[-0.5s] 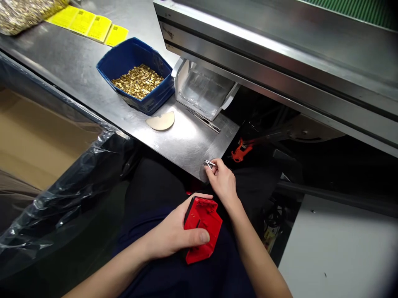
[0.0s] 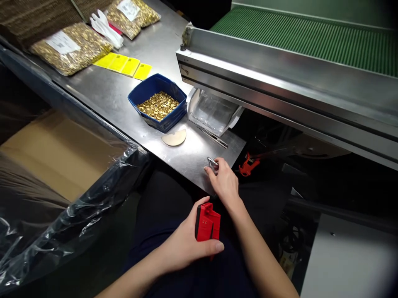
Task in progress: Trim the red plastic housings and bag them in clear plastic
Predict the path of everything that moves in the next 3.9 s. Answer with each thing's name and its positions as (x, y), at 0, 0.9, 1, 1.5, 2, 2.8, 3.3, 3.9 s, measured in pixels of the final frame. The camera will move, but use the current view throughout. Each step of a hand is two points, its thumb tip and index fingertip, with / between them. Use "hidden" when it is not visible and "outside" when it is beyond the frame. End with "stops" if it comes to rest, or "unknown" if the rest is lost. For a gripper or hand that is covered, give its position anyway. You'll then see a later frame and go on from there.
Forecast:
red and black plastic housing: (208, 227) (200, 210) (201, 213) (205, 223) (222, 209) (223, 218) (216, 221) (224, 225)
left hand: (223, 248)/(209, 198) (216, 233)/(197, 184) (216, 239)/(196, 186) (218, 248)/(204, 198) (213, 236)/(198, 190) (211, 225)/(215, 200) (214, 230)/(210, 201) (238, 253)/(233, 207)
right hand: (208, 168)/(214, 163) (218, 206)/(211, 192) (218, 210)/(206, 196) (219, 210)/(206, 202) (239, 226)/(235, 196) (222, 240)/(225, 205) (220, 253)/(224, 206) (211, 229)/(208, 208)

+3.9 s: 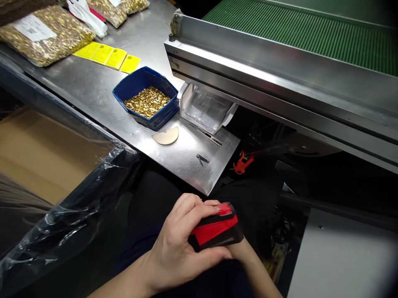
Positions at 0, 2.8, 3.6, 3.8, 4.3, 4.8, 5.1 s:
red and black plastic housing: (216, 228) (212, 245) (218, 228) (213, 221) (211, 222) (204, 218) (200, 212)
left hand: (230, 257)/(225, 210) (197, 208)/(211, 205) (214, 253)/(216, 211) (204, 249)/(208, 204) (194, 259)/(204, 197) (199, 253)/(184, 182) (198, 240)/(179, 179)
right hand: (203, 232)/(201, 210) (208, 229)/(203, 231) (229, 228)/(224, 201) (219, 233)/(224, 198) (217, 227)/(222, 200) (231, 207)/(224, 191) (223, 207)/(212, 196)

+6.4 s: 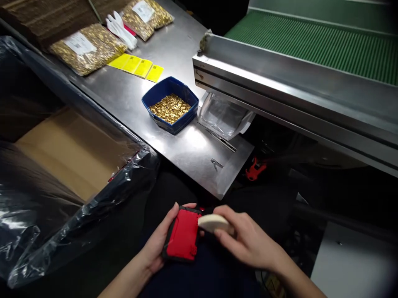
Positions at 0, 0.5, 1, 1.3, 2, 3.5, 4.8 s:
red and black plastic housing: (183, 235) (191, 237) (188, 237) stops
beige half-round pad: (214, 223) (204, 245) (203, 233) (203, 238) (193, 236) (202, 233) (195, 241)
left hand: (180, 203)/(195, 206) (193, 205)/(203, 211) (191, 206)/(202, 213) (190, 207)/(202, 213) (191, 205)/(202, 213) (190, 206)/(201, 212) (187, 205)/(198, 216)
right hand: (218, 229)/(210, 220) (210, 250)/(210, 249) (207, 247)/(207, 246) (208, 249)/(208, 249) (206, 245)/(203, 245) (205, 243)/(198, 240) (199, 240)/(201, 239)

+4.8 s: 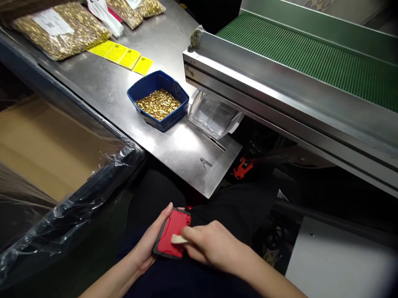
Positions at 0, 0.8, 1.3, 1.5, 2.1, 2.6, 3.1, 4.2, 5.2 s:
red and black plastic housing: (172, 234) (151, 221) (157, 219) (162, 221) (167, 219) (179, 223) (161, 207) (198, 186) (202, 169)
beige half-round pad: (180, 239) (182, 145) stops
orange air blow gun: (243, 169) (242, 170) (236, 187) (228, 217) (202, 223) (213, 214) (233, 207) (240, 167) (241, 167)
left hand: (173, 204)/(184, 215) (147, 198)/(159, 193) (153, 198)/(161, 191) (162, 200)/(166, 193) (172, 204)/(171, 195) (166, 237)/(192, 202) (167, 202)/(166, 184) (200, 175)/(199, 175) (165, 188)/(165, 185)
right hand: (183, 239)/(185, 237) (250, 174)/(244, 166) (241, 188)/(232, 178) (228, 211)/(221, 204) (208, 226)/(212, 221) (209, 227)/(224, 219) (237, 204)/(232, 201) (248, 172)/(249, 160) (193, 106)/(197, 107)

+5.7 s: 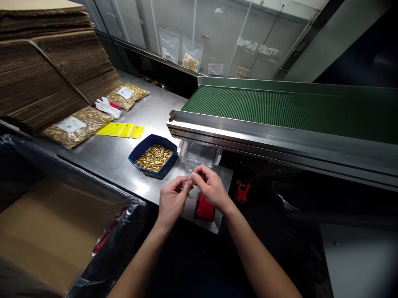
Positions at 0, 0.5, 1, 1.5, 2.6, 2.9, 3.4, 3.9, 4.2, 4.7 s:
red and black plastic housing: (205, 207) (205, 207) (205, 207) (205, 207) (192, 256) (190, 256) (191, 256) (189, 262) (190, 264) (191, 259)
small clear plastic bag: (190, 180) (203, 204) (186, 208) (178, 248) (182, 239) (186, 239) (186, 239) (188, 240) (192, 244) (192, 240)
left hand: (193, 182)/(193, 178) (195, 201)/(188, 208) (180, 197)/(172, 195) (178, 239)/(165, 249) (179, 230)/(171, 238) (183, 232)/(180, 235) (175, 248)/(176, 247) (185, 246)/(184, 240) (191, 249)/(188, 245) (192, 246)/(189, 243)
right hand: (194, 174)/(194, 178) (209, 199)/(217, 206) (206, 220)/(204, 216) (196, 255)/(198, 233) (203, 269)/(204, 271) (202, 272)/(202, 271) (204, 270)/(207, 275) (190, 295)/(191, 286) (205, 257)/(199, 267) (212, 266)/(207, 253)

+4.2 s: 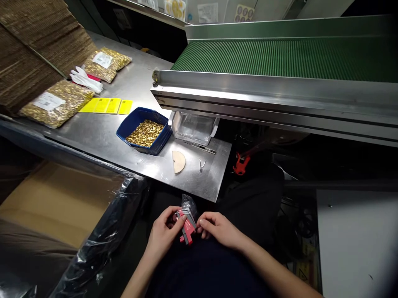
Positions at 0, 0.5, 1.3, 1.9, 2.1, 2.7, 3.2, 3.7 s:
red and black plastic housing: (186, 228) (187, 223) (192, 205) (199, 195) (193, 205) (190, 215) (191, 211) (189, 216)
small clear plastic bag: (187, 212) (188, 208) (187, 196) (193, 189) (186, 200) (187, 212) (189, 206) (191, 216)
left hand: (186, 216)/(185, 213) (187, 213)/(185, 211) (181, 207)/(183, 207) (185, 205)/(186, 206) (192, 211)/(195, 214) (182, 213)/(181, 211) (189, 210)/(192, 210) (193, 239)/(201, 210)
right hand: (200, 222)/(195, 230) (207, 228)/(202, 218) (197, 216)/(196, 217) (200, 206)/(197, 202) (195, 215)/(194, 216) (194, 225)/(196, 227) (193, 223)/(192, 222) (191, 220)/(191, 221)

